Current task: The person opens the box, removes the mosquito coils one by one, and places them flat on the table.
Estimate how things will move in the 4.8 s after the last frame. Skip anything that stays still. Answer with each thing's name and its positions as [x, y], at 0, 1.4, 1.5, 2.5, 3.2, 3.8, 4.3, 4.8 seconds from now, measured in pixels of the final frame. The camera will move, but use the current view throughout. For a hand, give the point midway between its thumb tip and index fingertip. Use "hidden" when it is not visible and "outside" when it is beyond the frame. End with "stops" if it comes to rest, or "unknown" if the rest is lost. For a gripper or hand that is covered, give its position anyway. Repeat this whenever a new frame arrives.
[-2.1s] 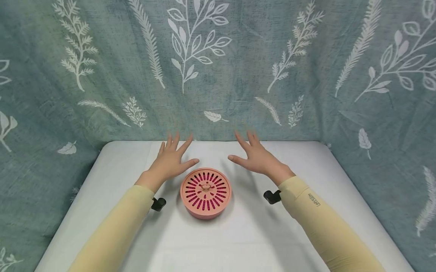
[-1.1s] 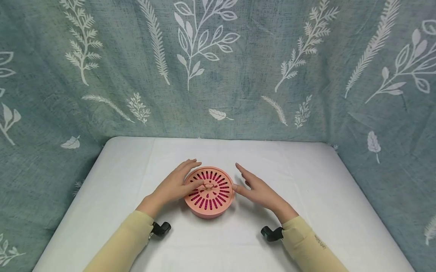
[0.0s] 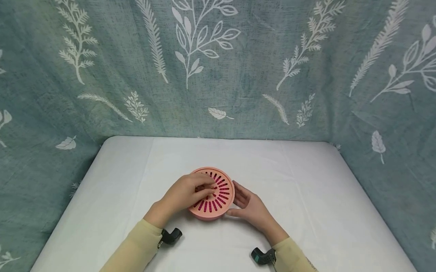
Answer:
peach slotted round lid: [211, 192] [209, 191] [209, 191] [177, 179] [146, 189] [134, 193] stops
left hand: [220, 185] [218, 184] [218, 184] [185, 172] [155, 178] [145, 182] [144, 184] [150, 174]

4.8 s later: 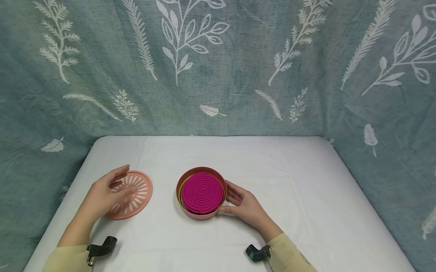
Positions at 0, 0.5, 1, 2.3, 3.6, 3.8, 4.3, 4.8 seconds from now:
left hand: [141, 175] [167, 180] [186, 189] [191, 191] stops
right hand: [226, 192] [226, 192] [226, 192] [226, 193] [207, 166] [206, 167] [207, 166] [208, 164]

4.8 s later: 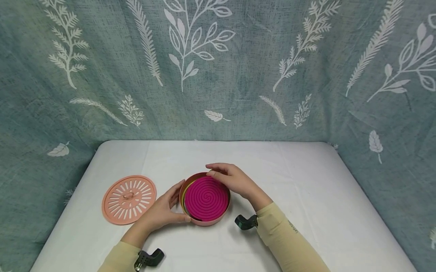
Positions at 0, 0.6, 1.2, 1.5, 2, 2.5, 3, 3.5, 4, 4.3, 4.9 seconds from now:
magenta mosquito coil: [206, 198] [207, 198] [207, 198] [207, 198] [208, 194] [210, 184] [217, 173] [225, 165] [232, 161] [237, 159] [238, 159]
right hand: [213, 169] [216, 173] [216, 178] [218, 179] [220, 175] [224, 167] [233, 159] [242, 155] [250, 153] [254, 152] [254, 151]

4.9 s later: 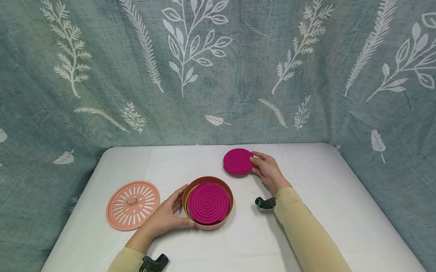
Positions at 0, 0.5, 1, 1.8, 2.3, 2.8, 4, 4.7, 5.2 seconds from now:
right hand: [255, 153] [255, 154] [256, 156] [261, 155] [262, 154] [255, 156] [234, 166] [222, 175] [219, 176]

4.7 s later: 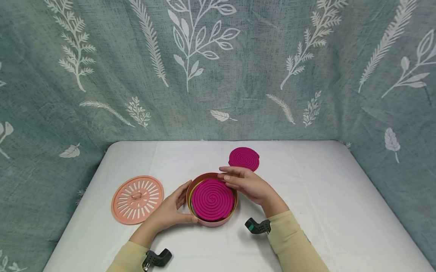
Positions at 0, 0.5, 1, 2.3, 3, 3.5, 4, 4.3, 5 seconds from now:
right hand: [227, 173] [224, 173] [222, 174] [225, 168] [224, 174] [222, 181] [222, 185] [223, 184] [228, 177]

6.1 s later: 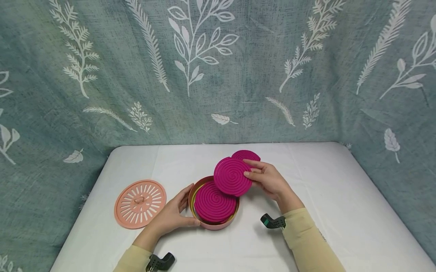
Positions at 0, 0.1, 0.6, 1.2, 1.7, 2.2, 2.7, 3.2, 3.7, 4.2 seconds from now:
magenta mosquito coil: [233, 177] [235, 176] [244, 170] [258, 164] [269, 161] [276, 159] [280, 160] stops
right hand: [248, 166] [249, 165] [259, 162] [274, 157] [284, 156] [291, 155] [295, 157] [295, 158] [295, 158] [299, 159]

